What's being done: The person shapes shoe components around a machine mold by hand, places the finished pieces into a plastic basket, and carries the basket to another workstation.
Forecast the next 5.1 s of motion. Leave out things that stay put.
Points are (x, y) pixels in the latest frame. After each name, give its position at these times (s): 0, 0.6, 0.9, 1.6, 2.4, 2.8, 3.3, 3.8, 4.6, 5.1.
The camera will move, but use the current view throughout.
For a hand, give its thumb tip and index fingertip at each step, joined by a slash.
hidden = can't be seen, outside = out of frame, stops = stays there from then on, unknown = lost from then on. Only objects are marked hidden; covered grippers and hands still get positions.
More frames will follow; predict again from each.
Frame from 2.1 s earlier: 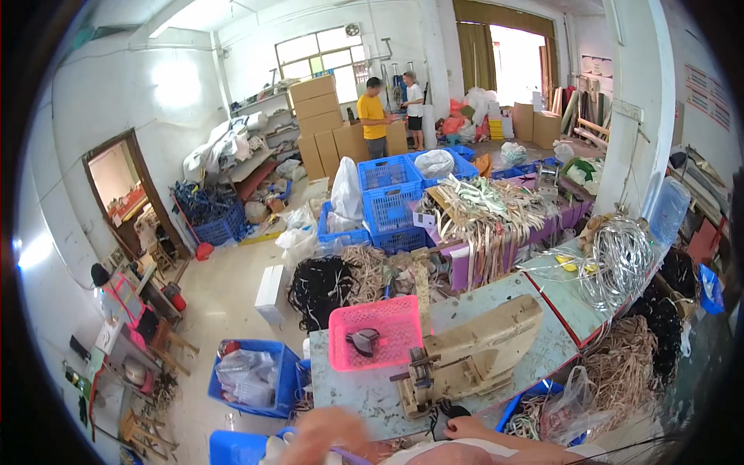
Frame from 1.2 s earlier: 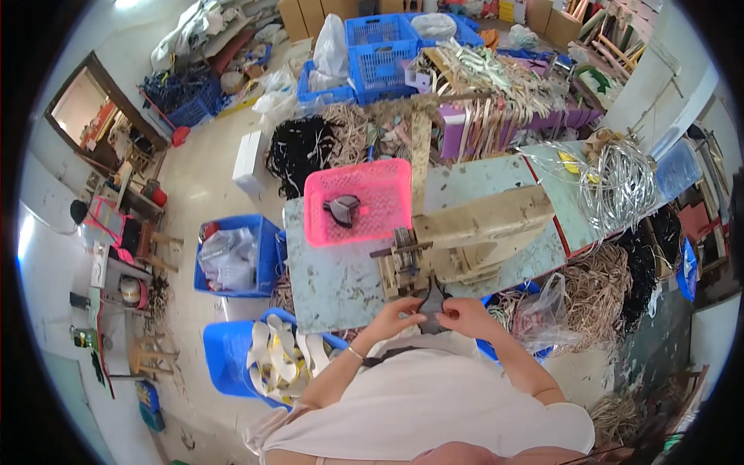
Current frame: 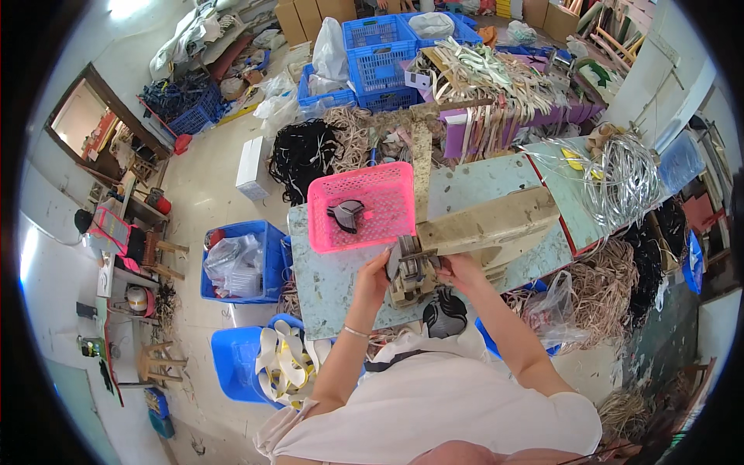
gray shoe upper with black trim: (398, 259) (357, 292) (356, 292) (353, 289) hidden hidden hidden hidden hidden hidden
gray shoe upper with black trim: (445, 315) (445, 315) (443, 310) (422, 305) (366, 250) (356, 291) stops
gray shoe upper with black trim: hidden hidden hidden hidden (445, 316) (445, 316) (440, 311) (448, 317) (422, 301) (402, 272)
left hand: (384, 253)/(392, 250) (342, 296)/(334, 295) (367, 293)/(359, 285) (404, 304)/(413, 306) (356, 257)/(361, 249) (342, 291)/(335, 287) (423, 314)/(423, 305) (432, 324)/(436, 319) (411, 296)/(417, 293) (386, 256)/(400, 262)
right hand: (439, 248)/(435, 249) (441, 332)/(451, 330) (445, 323)/(456, 324) (441, 304)/(440, 303) (438, 275)/(436, 290) (439, 330)/(451, 326) (451, 326)/(461, 323) (461, 320)/(462, 301) (436, 298)/(432, 293) (439, 254)/(433, 263)

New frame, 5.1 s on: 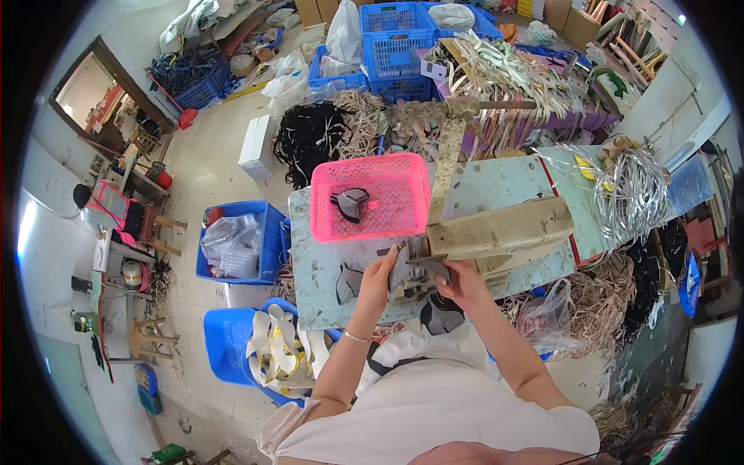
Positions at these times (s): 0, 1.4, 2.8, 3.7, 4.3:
gray shoe upper with black trim: (406, 269) (352, 282) stops
gray shoe upper with black trim: (442, 314) (443, 313) (451, 310) (430, 313) (424, 306)
left hand: (390, 251)/(404, 258) (425, 309)/(427, 315) (446, 320)/(442, 310) (412, 310)/(417, 306) (413, 295)/(415, 301)
right hand: (447, 254)/(439, 263) (454, 320)/(462, 322) (457, 336)/(460, 324) (447, 320)/(440, 309) (446, 306)/(440, 299)

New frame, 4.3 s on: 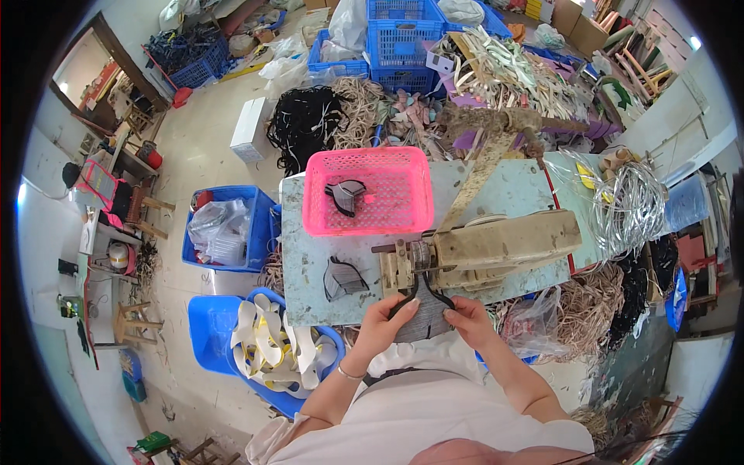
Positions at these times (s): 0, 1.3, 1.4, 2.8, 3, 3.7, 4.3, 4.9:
gray shoe upper with black trim: (422, 313) (440, 335) (441, 335) (441, 346) (428, 327) (424, 301) (354, 249) (345, 278)
left hand: (413, 303)/(415, 308) (443, 334)/(436, 311) (443, 331)/(437, 309) (433, 323)/(425, 328) (410, 305)/(408, 315) (400, 284)/(404, 292) (334, 249)/(345, 245) (375, 292)/(374, 284)
right hand: (446, 315)/(439, 306) (439, 313)/(434, 299) (436, 319)/(435, 297) (442, 311)/(431, 315) (447, 329)/(445, 328) (447, 295)/(444, 302) (449, 296)/(451, 305) (446, 328)/(458, 325)

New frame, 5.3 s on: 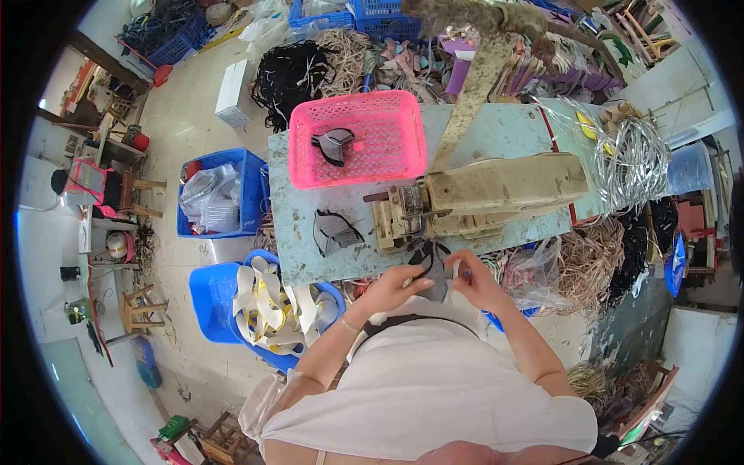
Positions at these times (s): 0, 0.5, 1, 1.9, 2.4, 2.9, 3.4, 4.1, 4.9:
gray shoe upper with black trim: (432, 274) (416, 251) (375, 189) (326, 235) (326, 235) (326, 235) (326, 235) hidden hidden
gray shoe upper with black trim: hidden hidden (431, 266) (431, 263) (421, 264) (425, 271) (406, 232) (323, 232) (325, 233)
left hand: (428, 283)/(420, 278) (397, 247)/(398, 257) (351, 198)/(358, 191) (425, 278)/(418, 264) (417, 262)/(412, 262) (411, 279)/(407, 278) (383, 207)/(395, 214) (300, 231)/(289, 228) (420, 257)/(415, 256)
right hand: (445, 281)/(450, 277) (444, 243)/(436, 244) (446, 226)/(443, 235) (439, 287)/(449, 287) (436, 284)/(444, 274) (448, 283)/(442, 276) (447, 216)/(437, 228) (435, 283)/(444, 280) (450, 282)/(461, 285)

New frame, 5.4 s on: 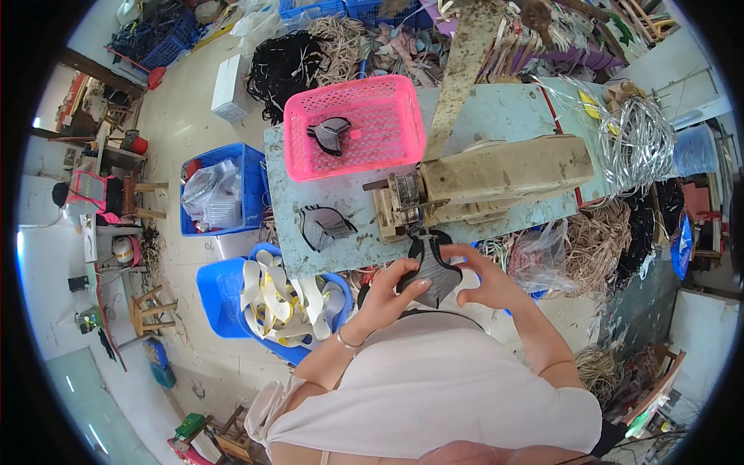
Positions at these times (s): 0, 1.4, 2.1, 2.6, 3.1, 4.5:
gray shoe upper with black trim: (429, 273) (314, 203) (322, 228) (322, 228) (322, 228) hidden
gray shoe upper with black trim: hidden (427, 253) (429, 250) (418, 251) (390, 209) (320, 227)
left hand: (424, 284)/(418, 272) (303, 210)/(307, 203) (425, 264)/(422, 256) (396, 250)/(404, 250) (377, 191)/(389, 192) (399, 248)/(399, 256)
right hand: (450, 299)/(447, 260) (438, 248)/(448, 252) (441, 272)/(451, 269) (443, 253)/(441, 249) (446, 190)/(442, 194) (448, 255)/(450, 255)

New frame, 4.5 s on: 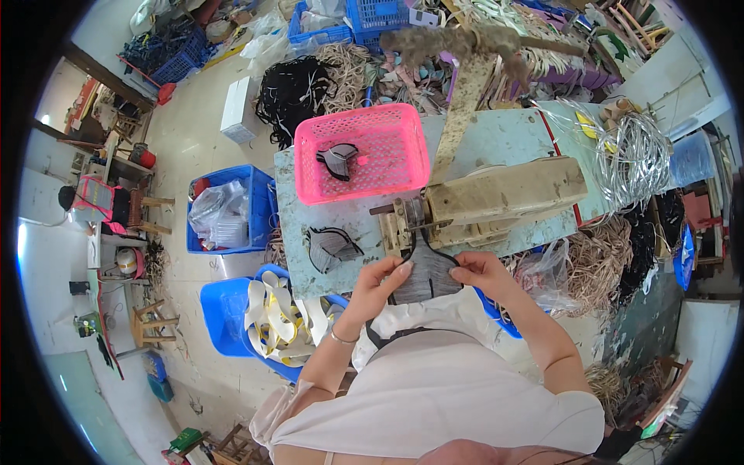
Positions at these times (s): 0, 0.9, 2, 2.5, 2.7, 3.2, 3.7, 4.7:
gray shoe upper with black trim: (424, 272) (317, 244) (320, 264) stops
gray shoe upper with black trim: hidden (424, 272) (438, 265) (440, 264) (443, 264) (432, 276) (436, 282) (428, 277)
left hand: (405, 268)/(405, 275) (298, 241)/(296, 235) (412, 276)/(414, 272) (310, 384)/(313, 345) (390, 297)/(387, 277) (423, 298)/(418, 283) (437, 289)/(436, 269) (433, 280)/(427, 265)
right hand: (451, 274)/(453, 274) (429, 279)/(440, 275) (444, 276)/(454, 275) (448, 269)/(459, 271) (449, 270)/(461, 270) (450, 285)/(455, 282) (444, 285)/(441, 277) (452, 295)/(442, 280)

